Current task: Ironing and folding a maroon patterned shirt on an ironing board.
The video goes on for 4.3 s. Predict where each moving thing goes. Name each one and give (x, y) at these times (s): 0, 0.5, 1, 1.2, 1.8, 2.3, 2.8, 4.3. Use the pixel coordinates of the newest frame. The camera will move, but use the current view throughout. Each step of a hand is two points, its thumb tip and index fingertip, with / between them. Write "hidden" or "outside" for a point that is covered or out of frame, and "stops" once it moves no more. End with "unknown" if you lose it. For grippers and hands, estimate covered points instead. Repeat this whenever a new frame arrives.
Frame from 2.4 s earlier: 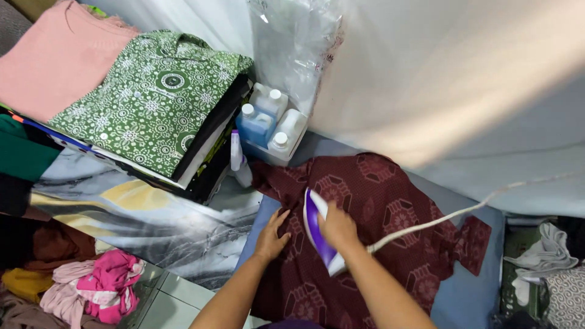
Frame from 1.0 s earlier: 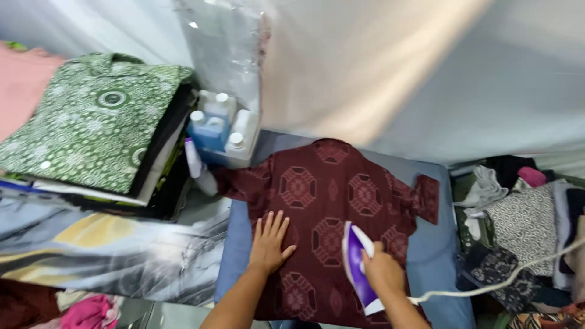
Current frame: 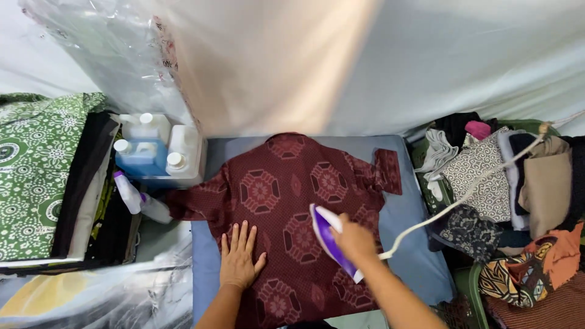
purple and white iron: (335, 241) (344, 201) (361, 192) (341, 214) (330, 185) (349, 164) (345, 230) (346, 185)
left hand: (264, 253)/(253, 225) (264, 254)/(255, 224) (261, 247)/(251, 223) (265, 220)/(254, 195) (263, 216)/(252, 190) (262, 217)/(251, 193) (265, 214)/(255, 190) (260, 216)/(252, 191)
right hand: (331, 229)/(344, 220) (340, 186)/(349, 180) (359, 177)/(369, 176) (337, 203)/(349, 200) (326, 173)/(334, 166) (350, 147)/(361, 151) (343, 223)/(353, 217) (345, 175)/(353, 171)

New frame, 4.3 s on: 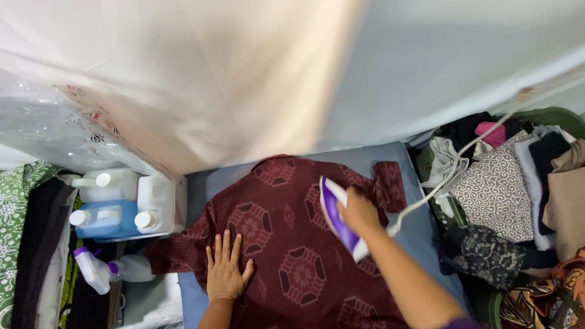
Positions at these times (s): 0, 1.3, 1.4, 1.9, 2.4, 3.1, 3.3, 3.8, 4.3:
purple and white iron: (341, 217) (331, 279) (302, 281) (384, 285) (229, 325) (393, 301) (323, 313) (282, 307) (400, 276)
left hand: (250, 260)/(238, 232) (255, 286)/(241, 261) (251, 301)/(235, 276) outside/(208, 324) outside outside outside outside (232, 307)/(210, 303)
right hand: (339, 205)/(349, 198) (327, 284)/(328, 266) (294, 286)/(299, 269) (377, 279)/(382, 263) outside/(220, 314) (382, 295)/(391, 277) (313, 319)/(315, 288) (267, 308)/(274, 289) (397, 259)/(406, 254)

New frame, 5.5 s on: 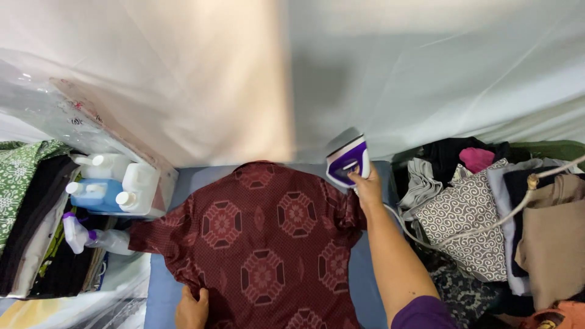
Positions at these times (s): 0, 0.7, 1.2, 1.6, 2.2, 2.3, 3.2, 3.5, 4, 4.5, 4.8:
purple and white iron: (348, 163) (374, 186) (392, 193) (379, 182) (366, 184) (367, 189) (304, 318) stops
maroon patterned shirt: (261, 256) (260, 259) (253, 250) (250, 251) (257, 259) (257, 264) (252, 305) (255, 323) (254, 298) (247, 299) (261, 272)
left hand: (204, 289)/(185, 286) (206, 290)/(180, 281) (335, 242)/(355, 220) (304, 213)/(303, 209) (235, 267)/(226, 252) (212, 287)/(190, 274) outside/(218, 304) (223, 302)/(222, 284) (175, 252)/(183, 247) (184, 279)/(178, 266) (151, 257)/(162, 245)
right hand: (350, 174)/(357, 169) (378, 192)/(386, 185) (393, 202)/(404, 198) (379, 194)/(389, 191) (372, 195)/(380, 186) (372, 199)/(384, 185) (247, 315)/(236, 295) outside/(203, 328) (344, 245)/(349, 245) (298, 250)/(293, 242) (359, 208)/(354, 199)

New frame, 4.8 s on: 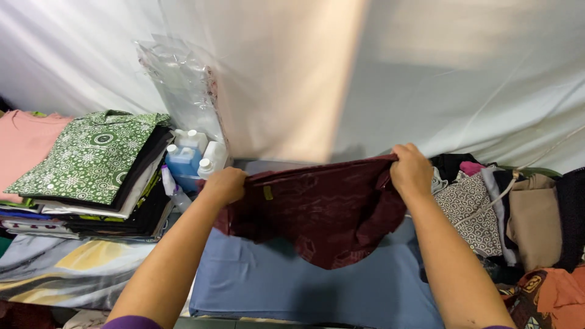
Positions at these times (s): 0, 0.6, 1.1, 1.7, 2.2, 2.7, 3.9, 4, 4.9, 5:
maroon patterned shirt: (320, 208) (326, 190) (337, 155) (316, 235) (308, 228) (308, 232) (328, 187) (330, 192) (306, 210) (305, 212)
left hand: (240, 188)/(247, 184) (223, 153)/(225, 151) (219, 148)/(222, 135) (218, 282)/(223, 278) (216, 213)/(214, 225) (207, 234)/(208, 237) (179, 120)/(171, 118) (188, 128)/(180, 124) (202, 235)/(205, 232) (199, 245)/(203, 243)
right hand: (399, 159)/(395, 154) (414, 142)/(411, 137) (456, 155)/(451, 147) (424, 304)/(412, 293) (397, 257)/(395, 251) (401, 269)/(401, 271) (473, 168)/(478, 161) (456, 171)/(462, 163) (403, 257)/(404, 244) (403, 268)/(405, 255)

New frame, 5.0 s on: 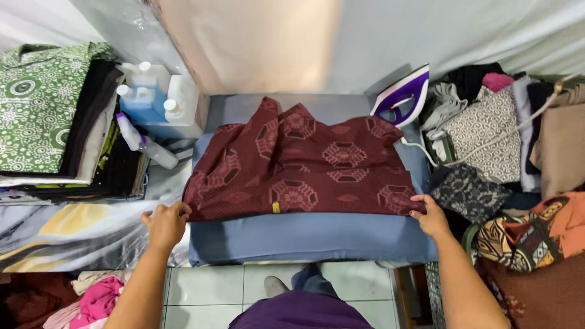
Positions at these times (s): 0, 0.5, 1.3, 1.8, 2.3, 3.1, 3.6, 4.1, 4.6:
maroon patterned shirt: (298, 166) (296, 181) (302, 177) (308, 173) (302, 180) (301, 181) (298, 182) (299, 182) (307, 182)
left hand: (185, 216)/(188, 213) (249, 220)/(250, 202) (370, 199)/(367, 190) (371, 199)/(368, 189) (376, 210)/(372, 195) (393, 238)/(398, 217) (380, 195)/(381, 182) (399, 189)/(401, 189) (348, 199)/(351, 198)
right hand: (409, 213)/(411, 200) (418, 205)/(421, 213) (409, 192)/(401, 190) (382, 166)/(384, 163) (401, 178)/(400, 184) (396, 139)/(402, 138) (395, 184)/(408, 178) (410, 198)/(407, 196) (407, 188)/(412, 184)

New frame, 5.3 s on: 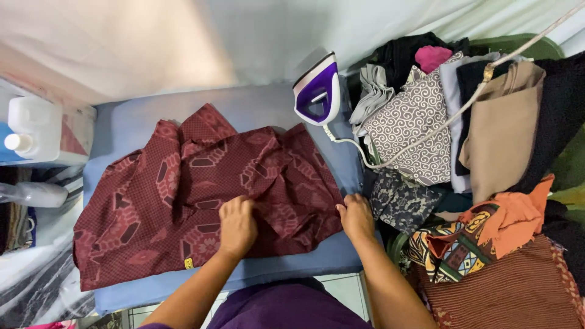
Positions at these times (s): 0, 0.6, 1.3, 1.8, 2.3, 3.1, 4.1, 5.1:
left hand: (252, 216)/(254, 203) (281, 228)/(275, 216) (309, 225)/(316, 191) (319, 223)/(322, 183) (289, 238)/(282, 211) (310, 238)/(306, 210) (304, 244)/(304, 228) (291, 219)/(292, 200)
right hand: (338, 206)/(346, 203) (314, 150)/(320, 151) (297, 157)/(306, 157) (335, 148)/(338, 143) (341, 229)/(339, 214) (345, 235)/(341, 235) (336, 214)/(335, 194) (347, 241)/(342, 220)

